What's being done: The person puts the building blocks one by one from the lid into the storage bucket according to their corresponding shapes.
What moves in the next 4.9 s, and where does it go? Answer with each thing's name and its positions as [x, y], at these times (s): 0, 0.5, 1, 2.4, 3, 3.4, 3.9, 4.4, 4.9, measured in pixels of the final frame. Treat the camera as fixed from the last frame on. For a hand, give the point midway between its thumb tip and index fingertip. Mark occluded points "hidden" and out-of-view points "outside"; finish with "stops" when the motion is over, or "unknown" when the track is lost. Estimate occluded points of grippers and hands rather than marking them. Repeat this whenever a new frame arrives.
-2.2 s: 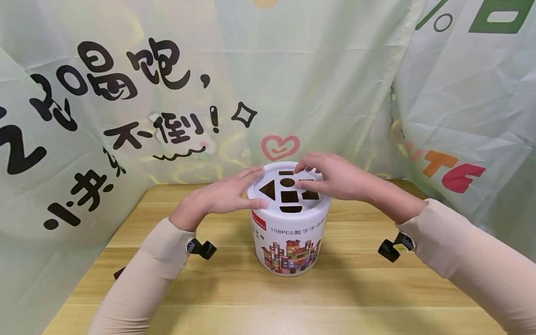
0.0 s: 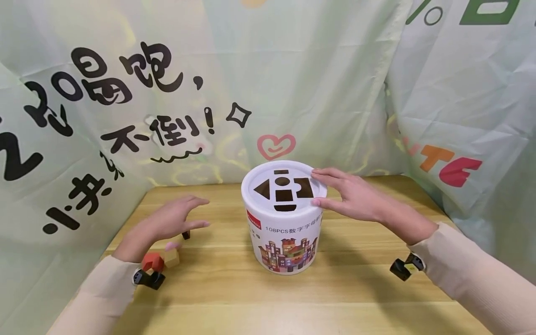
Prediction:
dark purple flat block: [186, 234] [186, 234] [185, 231] [195, 213] [216, 184] [246, 172] [273, 162] [282, 164] [285, 168]
left hand: [213, 213] [195, 227] [189, 232] [198, 216] [220, 186] [250, 173] [276, 163] [285, 163] [288, 171]

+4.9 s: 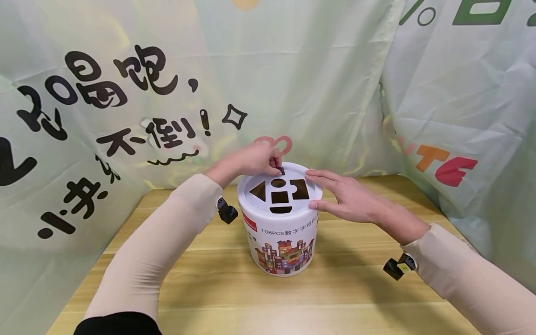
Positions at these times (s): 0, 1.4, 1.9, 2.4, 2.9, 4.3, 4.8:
yellow cube block: [167, 262] [167, 262] [167, 262] [167, 262] [166, 260] [191, 210] [227, 192]
left hand: [284, 173] [222, 194] [196, 226] [178, 248] [175, 260] [198, 209] [237, 193]

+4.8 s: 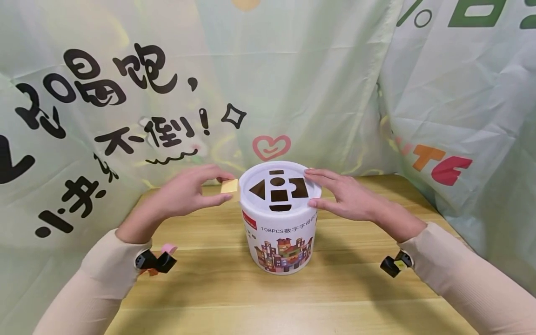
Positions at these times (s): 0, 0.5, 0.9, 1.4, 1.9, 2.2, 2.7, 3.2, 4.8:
yellow cube block: [229, 189] [263, 183] [277, 188] [280, 193] hidden hidden hidden hidden hidden
left hand: [237, 191] [270, 184] [284, 188] [286, 195] [278, 194] [260, 194] [214, 206] [166, 220] [121, 280]

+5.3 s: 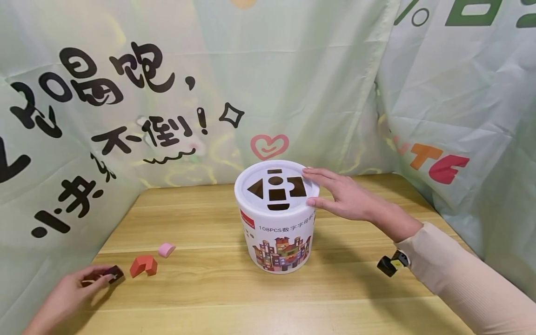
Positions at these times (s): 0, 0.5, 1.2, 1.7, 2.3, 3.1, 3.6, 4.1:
dark purple block with plus sign: [115, 274] [121, 250] [163, 215] [201, 191] [240, 165] [270, 159] [275, 168] hidden
left hand: [115, 274] [122, 252] [165, 216] [203, 191] [245, 164] [273, 158] [278, 167] [279, 170]

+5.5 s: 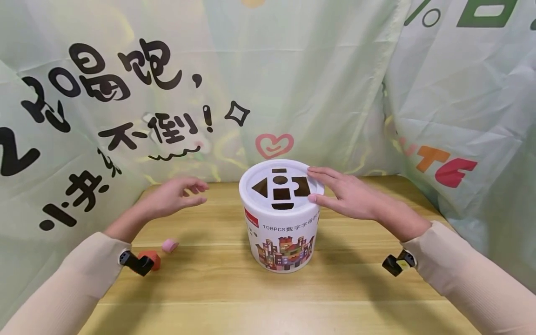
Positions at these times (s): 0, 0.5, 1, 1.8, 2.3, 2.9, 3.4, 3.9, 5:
pink semicircle block: [170, 246] [170, 246] [170, 246] [170, 246] [171, 246] [176, 244] [181, 226] [196, 201] [280, 196]
left hand: [211, 196] [185, 220] [175, 239] [173, 246] [176, 245] [182, 245] [189, 227] [204, 201] [287, 197]

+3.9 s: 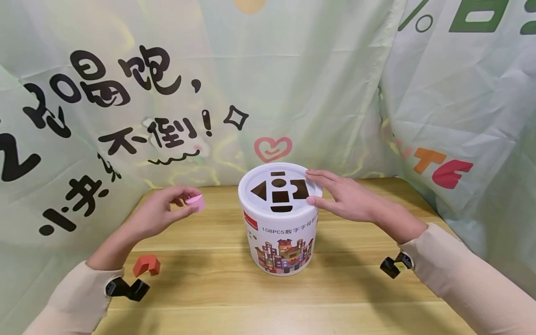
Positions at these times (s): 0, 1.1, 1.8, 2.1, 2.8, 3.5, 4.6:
pink semicircle block: [195, 203] [277, 197] [283, 203] [283, 204] hidden hidden hidden
left hand: [203, 204] [286, 199] [291, 206] [291, 206] [263, 203] [200, 215] [151, 257]

